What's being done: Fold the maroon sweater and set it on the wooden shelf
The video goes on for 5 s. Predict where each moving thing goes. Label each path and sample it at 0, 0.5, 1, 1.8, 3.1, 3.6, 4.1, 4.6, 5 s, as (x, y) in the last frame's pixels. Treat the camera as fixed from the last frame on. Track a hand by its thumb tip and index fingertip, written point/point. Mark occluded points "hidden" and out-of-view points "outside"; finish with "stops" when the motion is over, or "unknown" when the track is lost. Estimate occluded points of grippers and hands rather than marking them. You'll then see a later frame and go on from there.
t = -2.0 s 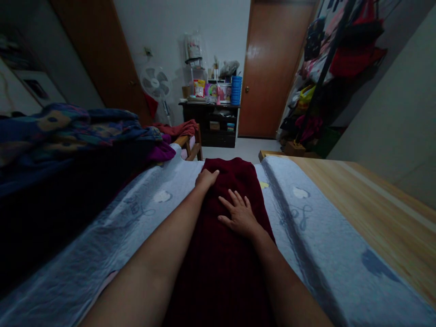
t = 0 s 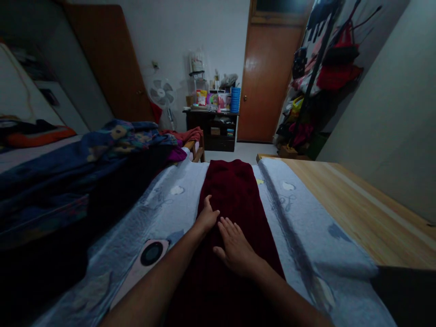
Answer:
left hand: (217, 211)/(212, 196) (219, 234)/(223, 218) (233, 253)/(234, 232) (236, 257)/(241, 240) (247, 268)/(249, 245) (245, 265)/(248, 246) (244, 263)/(246, 247) (247, 237)/(244, 236) (247, 217)/(242, 200)
right hand: (213, 246)/(217, 221) (237, 260)/(234, 239) (256, 214)/(254, 203) (248, 191)/(245, 191) (239, 197)/(244, 188) (242, 216)/(248, 206) (247, 243)/(251, 226) (252, 258)/(253, 238) (256, 253)/(252, 235)

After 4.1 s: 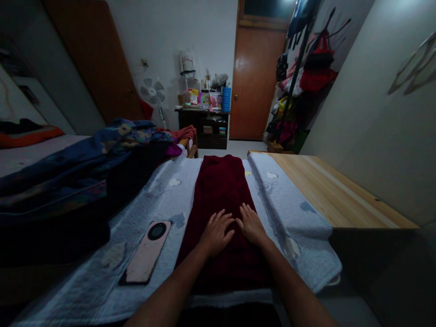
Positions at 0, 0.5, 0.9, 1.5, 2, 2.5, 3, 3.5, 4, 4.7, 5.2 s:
left hand: (233, 232)/(236, 220) (235, 212)/(233, 212) (236, 199)/(232, 187) (234, 202)/(232, 190) (234, 202)/(232, 190) unknown
right hand: (237, 219)/(240, 207) (240, 229)/(241, 215) (243, 224)/(240, 213) (230, 171)/(238, 165) (225, 171)/(231, 167) (224, 170)/(229, 165) (230, 170)/(230, 167) (232, 181)/(233, 176) (231, 204)/(232, 193) (234, 252)/(230, 230) (234, 248)/(225, 239)

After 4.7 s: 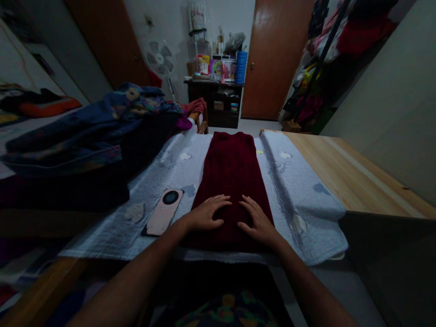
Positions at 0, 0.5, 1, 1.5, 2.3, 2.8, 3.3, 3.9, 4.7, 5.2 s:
left hand: (222, 223)/(233, 205) (215, 212)/(227, 207) (224, 252)/(233, 223) (224, 258)/(237, 223) (226, 248)/(234, 222) (222, 233)/(231, 221) (222, 232)/(228, 223) (227, 219)/(230, 209) (251, 188)/(258, 180) (244, 179)/(252, 174)
right hand: (241, 222)/(238, 203) (241, 219)/(233, 210) (238, 247)/(235, 215) (241, 254)/(233, 215) (240, 241)/(231, 215) (240, 233)/(230, 215) (239, 231)/(228, 211) (241, 225)/(228, 212) (247, 222)/(234, 211) (255, 188)/(242, 180)

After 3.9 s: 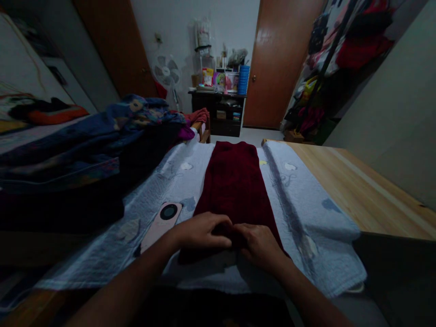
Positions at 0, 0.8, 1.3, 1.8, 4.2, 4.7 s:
maroon sweater: (233, 200) (231, 204) (229, 192) (244, 166) (234, 158) (235, 158)
left hand: (230, 242)/(233, 229) (255, 203)/(262, 193) (248, 193)/(256, 187) unknown
right hand: (245, 248)/(231, 230) (252, 244)/(237, 231) (261, 207)/(246, 197) (253, 150)/(249, 147) (241, 145)/(242, 143) (254, 153)/(252, 156)

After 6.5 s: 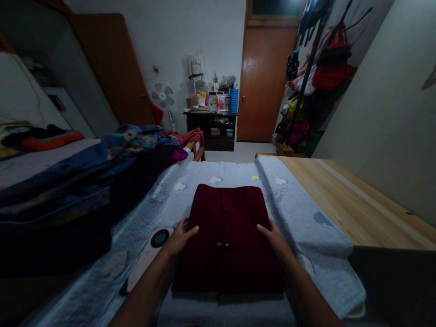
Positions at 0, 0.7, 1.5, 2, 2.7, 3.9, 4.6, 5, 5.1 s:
left hand: (199, 227)/(195, 218) (211, 212)/(206, 198) (231, 234)/(226, 216) (231, 237)/(229, 217) (215, 214)/(215, 205) (204, 193)/(201, 180) (224, 212)/(226, 198) stops
right hand: (258, 225)/(259, 217) (254, 213)/(257, 204) (228, 215)/(224, 204) (226, 203)/(226, 193) (222, 216)/(221, 204) (220, 218)/(222, 203) (229, 212)/(224, 202) (231, 202)/(227, 193) (231, 199)/(228, 191)

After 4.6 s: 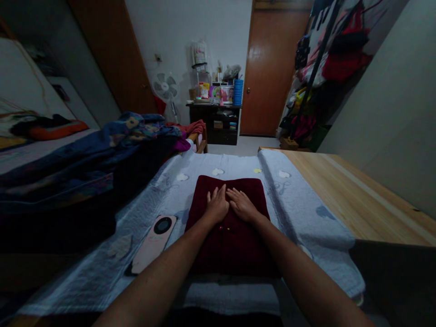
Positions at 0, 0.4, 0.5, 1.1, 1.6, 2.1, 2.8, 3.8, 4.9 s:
left hand: (225, 203)/(228, 189) (226, 205)/(227, 189) (226, 205)/(228, 191) (232, 203)/(231, 192) (231, 203)/(231, 191) (231, 204)/(231, 191) (229, 200)/(231, 191) (221, 184)/(221, 180) (232, 215)/(222, 198)
right hand: (231, 203)/(225, 192) (232, 193)/(228, 185) (233, 190)/(230, 183) (236, 202)/(237, 191) (239, 199)/(240, 187) (241, 186)/(245, 181) (224, 222)/(230, 207) (222, 223)/(221, 209) (224, 194)/(223, 185)

